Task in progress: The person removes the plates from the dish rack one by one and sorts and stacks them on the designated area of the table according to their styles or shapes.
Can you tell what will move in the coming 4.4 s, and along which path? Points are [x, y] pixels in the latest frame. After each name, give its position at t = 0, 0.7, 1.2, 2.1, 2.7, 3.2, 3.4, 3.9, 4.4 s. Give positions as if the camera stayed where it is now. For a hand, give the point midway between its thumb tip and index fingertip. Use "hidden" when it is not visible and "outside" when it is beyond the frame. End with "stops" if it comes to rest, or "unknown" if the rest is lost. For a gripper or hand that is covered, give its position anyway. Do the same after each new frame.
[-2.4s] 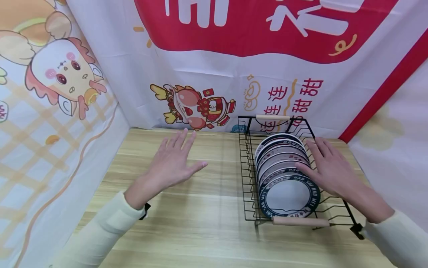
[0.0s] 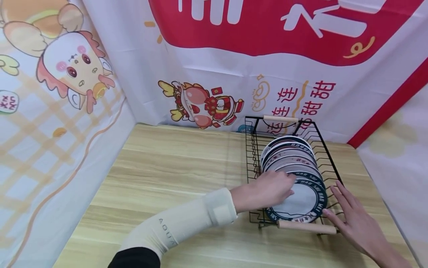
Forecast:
white plate with teal lettered rim: [297, 200] [296, 201] [296, 200] [286, 165] [241, 119] [218, 127] [217, 134] [216, 144] [218, 147]
left hand: [288, 189] [284, 184] [280, 186] [264, 158] [217, 116] [199, 127] [199, 135] [200, 144] [201, 148]

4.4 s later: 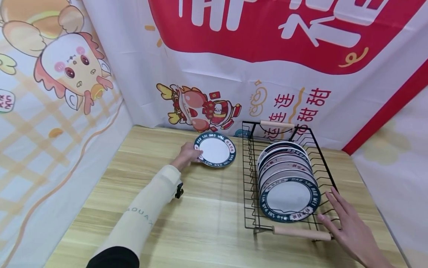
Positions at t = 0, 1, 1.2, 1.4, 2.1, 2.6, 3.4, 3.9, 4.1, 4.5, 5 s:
white plate with teal lettered rim: [215, 150] [212, 154] [211, 154] [206, 155] stops
left hand: [198, 151] [195, 158] [194, 158] [192, 157] [201, 136] [233, 131] [284, 173] [291, 185] [290, 184] stops

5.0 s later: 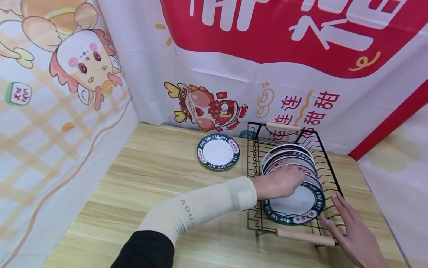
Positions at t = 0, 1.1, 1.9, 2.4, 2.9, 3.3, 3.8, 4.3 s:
white plate with teal lettered rim: [294, 201] [303, 173] [246, 137] [212, 135] [205, 141] [211, 144] [214, 149] [215, 151]
left hand: [295, 184] [289, 157] [227, 125] [195, 125] [188, 134] [194, 139] [196, 146] [197, 148]

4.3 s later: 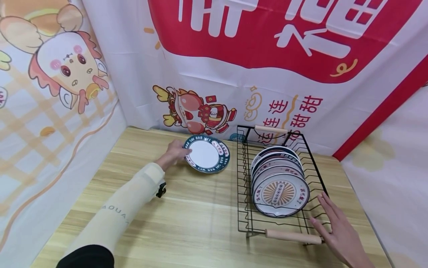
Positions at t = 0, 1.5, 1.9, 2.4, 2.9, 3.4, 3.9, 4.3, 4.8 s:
left hand: [187, 152] [188, 155] [189, 156] [189, 149] [214, 141] [246, 154] [270, 174] [274, 181] [274, 183]

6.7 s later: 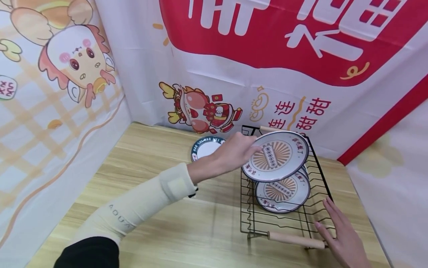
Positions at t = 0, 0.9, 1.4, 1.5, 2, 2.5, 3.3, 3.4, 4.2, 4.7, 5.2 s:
white plate with orange sunburst: [275, 156] [193, 132] [165, 137] [162, 139] [160, 147] [160, 150] [161, 151] stops
left hand: [258, 148] [174, 130] [147, 137] [145, 140] [144, 148] [142, 151] [141, 156] [141, 156] [140, 154] [156, 132] [188, 131]

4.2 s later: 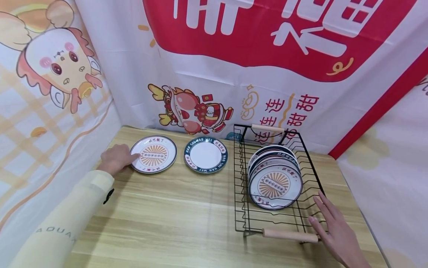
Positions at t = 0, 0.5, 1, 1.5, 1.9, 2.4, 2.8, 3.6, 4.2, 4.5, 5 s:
white plate with orange sunburst: [275, 185] [275, 185] [275, 185] [275, 185] [275, 185] [275, 185] [276, 186] [275, 185] [275, 182] [277, 178] [275, 167]
left hand: [131, 158] [147, 135] [180, 132] [238, 154] [264, 168] [270, 171] [271, 170] [267, 170] [266, 170] [267, 165] [264, 155]

